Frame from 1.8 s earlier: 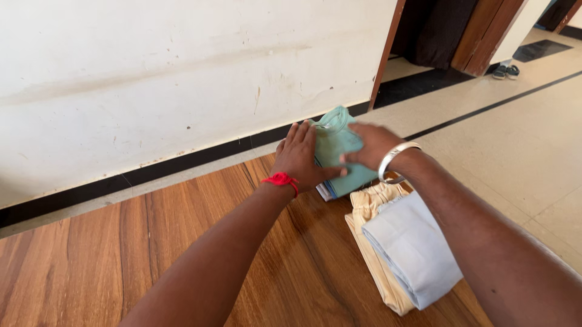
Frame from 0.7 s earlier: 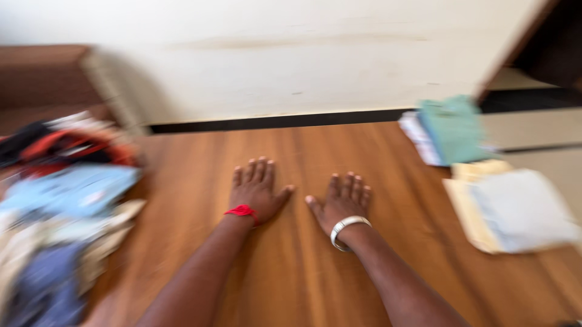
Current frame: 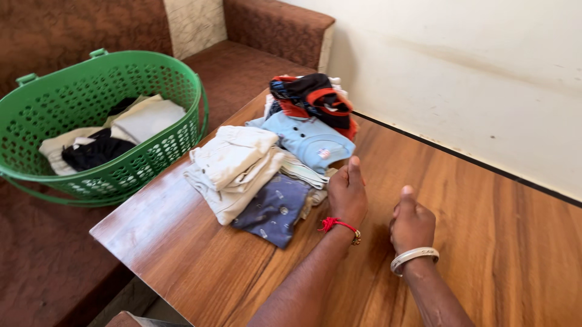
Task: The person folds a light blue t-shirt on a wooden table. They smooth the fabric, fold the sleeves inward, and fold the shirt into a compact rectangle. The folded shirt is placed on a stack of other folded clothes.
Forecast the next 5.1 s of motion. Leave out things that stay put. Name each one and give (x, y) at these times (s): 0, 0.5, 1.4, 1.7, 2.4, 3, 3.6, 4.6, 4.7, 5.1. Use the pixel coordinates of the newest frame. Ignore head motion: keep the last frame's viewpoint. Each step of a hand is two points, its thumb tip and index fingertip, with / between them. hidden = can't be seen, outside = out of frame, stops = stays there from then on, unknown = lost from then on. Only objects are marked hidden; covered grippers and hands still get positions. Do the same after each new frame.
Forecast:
light blue bear-print t-shirt: (311, 141) (292, 148) (395, 217) (450, 262) (466, 245) (459, 241) (462, 246) (451, 261) (449, 261) (464, 275)
left hand: (355, 158)/(359, 184) (317, 168)/(328, 185) (374, 188)/(387, 184) (385, 181)/(435, 197) (407, 223)/(382, 203) (372, 208)/(371, 202) (375, 226)/(380, 208) (412, 246)/(390, 215) (418, 263)/(382, 252) (412, 260)/(405, 237)
right hand: (407, 189)/(397, 214) (336, 158)/(341, 163) (462, 204)/(454, 193) (449, 249)/(441, 232) (455, 251)/(509, 242) (490, 267)/(504, 258) (495, 274)/(507, 258) (429, 279)/(444, 298) (433, 268)/(463, 256) (440, 269)/(447, 263)

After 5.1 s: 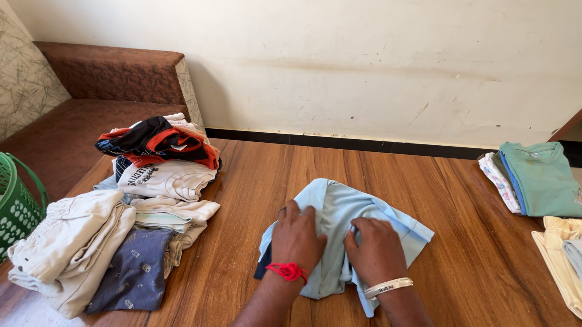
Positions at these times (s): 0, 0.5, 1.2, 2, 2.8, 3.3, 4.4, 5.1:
light blue bear-print t-shirt: (338, 236) (329, 251) (335, 249) (324, 257) (324, 256) (321, 230) (327, 235) (329, 236)
left hand: (322, 235)/(311, 216) (295, 199)/(290, 202) (278, 181)/(278, 190) (296, 203)/(292, 199) (295, 198)/(285, 194) (260, 170)/(259, 168) (308, 229)/(292, 220) (333, 245)/(299, 195)
right hand: (349, 233)/(354, 225) (389, 227)/(390, 217) (387, 218)/(389, 220) (346, 219)/(351, 191) (344, 215)/(351, 214) (392, 191)/(394, 202) (379, 230)/(396, 234) (339, 215)/(358, 189)

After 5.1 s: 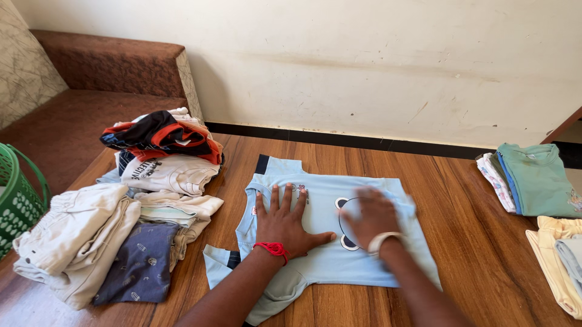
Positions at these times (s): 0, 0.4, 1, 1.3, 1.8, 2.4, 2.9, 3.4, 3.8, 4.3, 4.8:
light blue bear-print t-shirt: (329, 232) (324, 230) (333, 238) (338, 236) (340, 235) (340, 239) stops
left hand: (333, 240)/(300, 190) (333, 243)/(299, 191) (281, 167)/(265, 161) (285, 164)/(279, 163) (275, 161)/(286, 152) (287, 189)/(287, 188) (282, 194)/(267, 196) (281, 198)/(271, 200) (280, 202)/(270, 201) (293, 196)/(287, 195) (300, 194)/(300, 191)
right hand: (339, 212)/(359, 187) (336, 203)/(353, 184) (300, 210)/(316, 186) (301, 212)/(316, 187) (303, 212)/(318, 187) (309, 217)/(319, 194) stops

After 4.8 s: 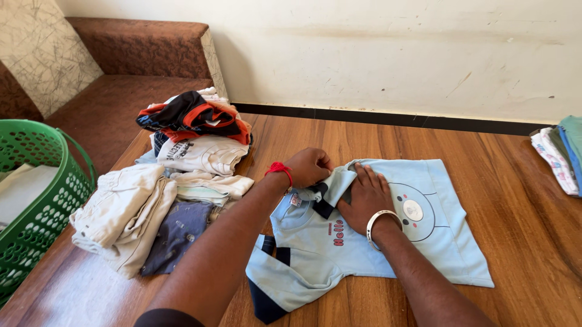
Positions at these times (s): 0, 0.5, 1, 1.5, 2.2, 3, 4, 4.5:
light blue bear-print t-shirt: (367, 222) (367, 222) (364, 218) (363, 218) (362, 220) (358, 216) (360, 214) (359, 189)
left hand: (328, 174)/(328, 172) (326, 151)/(321, 153) (306, 134)/(301, 130) (322, 171)/(318, 146) (354, 205)/(316, 161) (349, 201)/(313, 160) (336, 204)/(327, 192) (347, 202)/(327, 162)
right hand: (339, 199)/(352, 174) (339, 199)/(349, 172) (333, 192)/(347, 167) (333, 191)/(345, 166) (403, 184)/(434, 163) (391, 178)/(424, 162) (374, 209)/(394, 181) (358, 204)/(379, 175)

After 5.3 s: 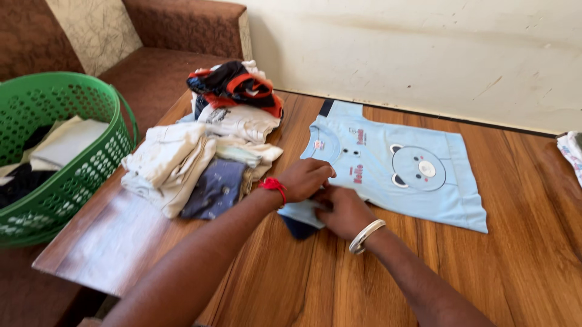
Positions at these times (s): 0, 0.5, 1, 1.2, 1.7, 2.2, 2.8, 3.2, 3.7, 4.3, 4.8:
light blue bear-print t-shirt: (382, 168) (380, 175) (384, 178) (383, 176) (378, 173) (378, 173) (378, 177) (376, 183) (374, 186) (364, 180) (364, 180)
left hand: (328, 170)/(330, 178) (321, 270)/(307, 256) (346, 188)/(350, 174) (356, 194)/(345, 167) (360, 202)/(342, 168) (354, 202)/(329, 166) (385, 177)/(362, 140) (381, 192)/(357, 149) (374, 194)/(354, 151) (372, 190)/(350, 146) (423, 178)/(416, 159)
right hand: (317, 211)/(315, 196) (344, 202)/(329, 206) (365, 191)/(360, 176) (370, 199)/(384, 177) (386, 180)/(406, 167) (396, 184)/(418, 164) (405, 188)/(427, 168) (407, 197)/(441, 180) (345, 159)/(356, 147) (460, 174)/(469, 160) (432, 199)/(438, 173)

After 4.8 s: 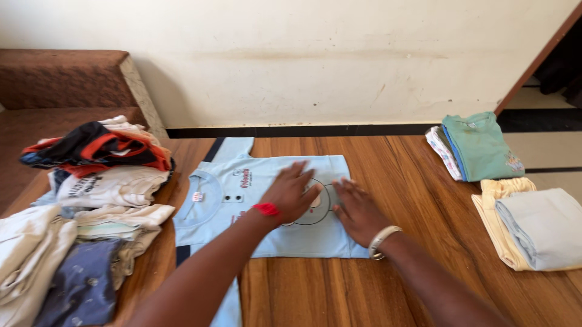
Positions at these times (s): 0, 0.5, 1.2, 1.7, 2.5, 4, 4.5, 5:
left hand: (319, 188)/(311, 170) (332, 170)/(334, 154) (342, 180)/(336, 152) (341, 184)/(339, 183) (353, 215)/(341, 172) (349, 252)/(328, 189) (349, 251)/(328, 187) (347, 247)/(326, 185)
right hand: (333, 206)/(334, 178) (338, 175)/(336, 164) (333, 198)/(341, 167) (339, 221)/(356, 182) (354, 260)/(364, 196) (356, 189)/(376, 174) (341, 173)/(362, 158) (332, 156)/(361, 145)

